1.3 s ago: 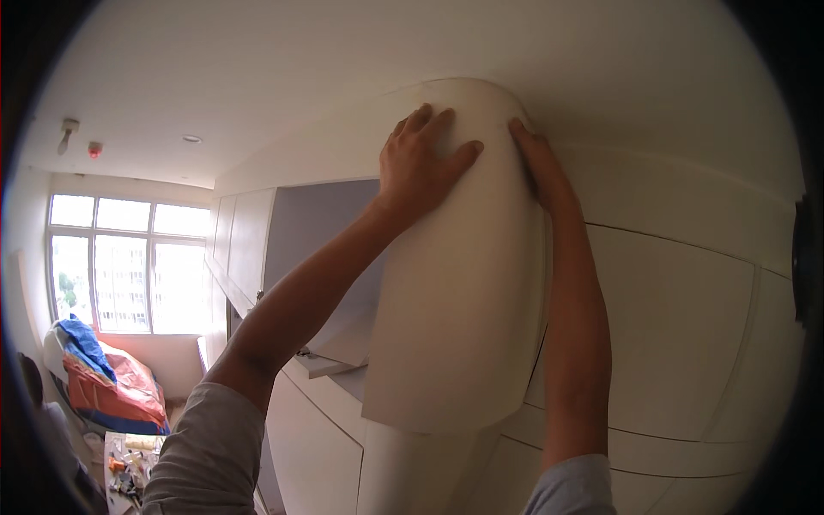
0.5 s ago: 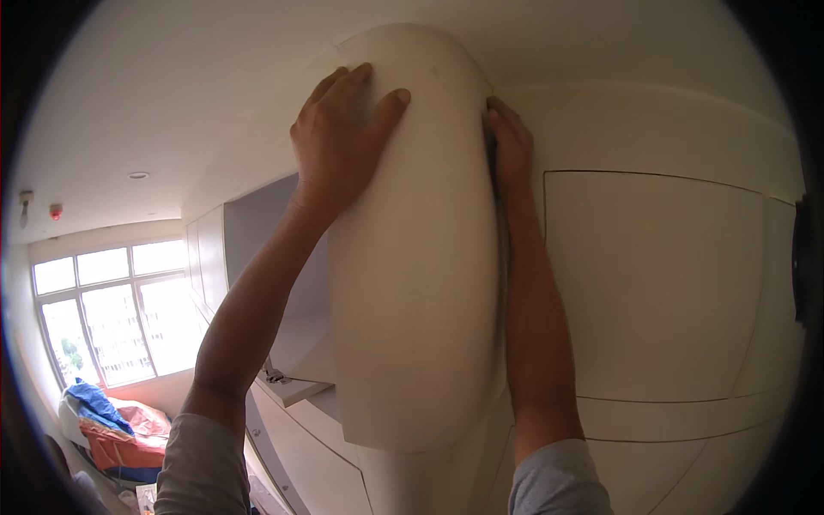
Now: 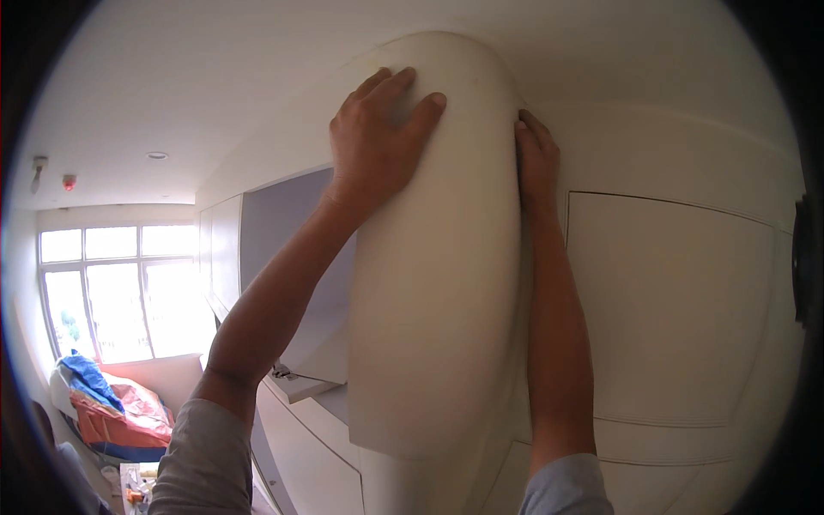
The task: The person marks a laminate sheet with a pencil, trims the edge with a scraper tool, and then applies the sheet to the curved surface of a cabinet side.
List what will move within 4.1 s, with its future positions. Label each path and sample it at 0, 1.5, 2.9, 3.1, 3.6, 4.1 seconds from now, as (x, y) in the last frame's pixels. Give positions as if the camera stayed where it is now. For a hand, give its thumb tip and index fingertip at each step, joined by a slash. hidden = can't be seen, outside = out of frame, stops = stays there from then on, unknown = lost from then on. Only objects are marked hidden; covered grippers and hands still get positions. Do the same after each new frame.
cream laminate sheet: (435, 251) (453, 246) (493, 330) (476, 339) (477, 355) (475, 364)
left hand: (441, 98)/(403, 71) (387, 95)/(395, 80) (413, 254)/(396, 237) (381, 377)/(372, 364) (379, 402)/(377, 407) (377, 402)/(375, 405)
right hand: (520, 120)/(523, 111) (530, 116)/(521, 111) (602, 293)/(652, 279) (606, 300)/(654, 287) (615, 309)/(670, 279) (642, 311)/(681, 296)

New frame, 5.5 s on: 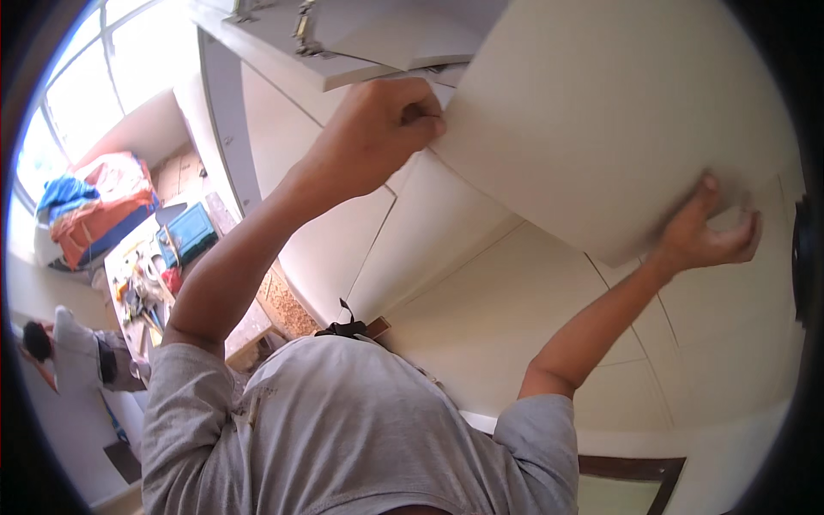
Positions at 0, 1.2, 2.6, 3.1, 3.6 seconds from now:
cream laminate sheet: (618, 103) (535, 9) (554, 1) outside (502, 69)
left hand: (441, 124)/(429, 125) (395, 110)/(386, 110) (349, 100)/(350, 93) (329, 84)/(322, 71) (383, 95)/(377, 94)
right hand: (708, 169)/(752, 200) (540, 136)/(585, 139) (544, 132)/(596, 130) (535, 102)/(597, 109) (616, 132)/(612, 100)

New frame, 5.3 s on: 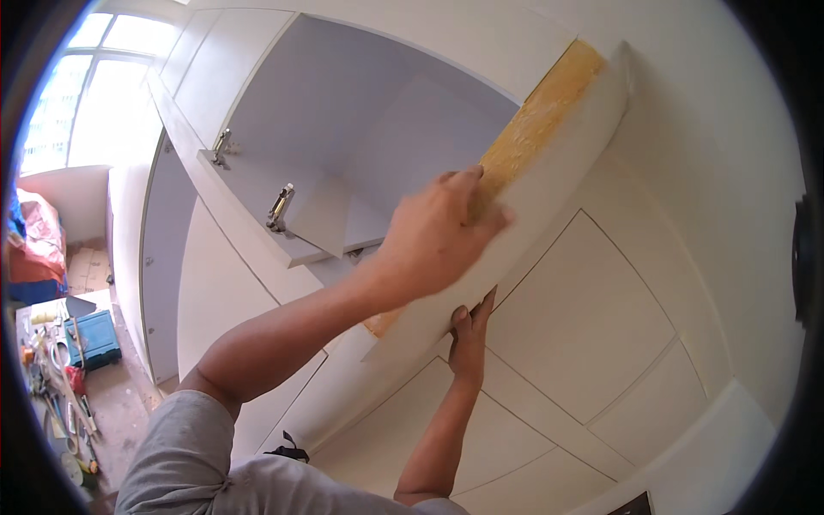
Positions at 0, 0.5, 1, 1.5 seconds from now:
cream laminate sheet: (521, 219) (517, 209) (505, 210) (520, 197)
left hand: (509, 225)/(462, 166) (482, 187)/(477, 178) (478, 179)/(474, 180) (479, 185)/(478, 164)
right hand: (462, 303)/(494, 280) (474, 296)/(501, 278) (525, 263)/(532, 234) (542, 253)/(555, 221)

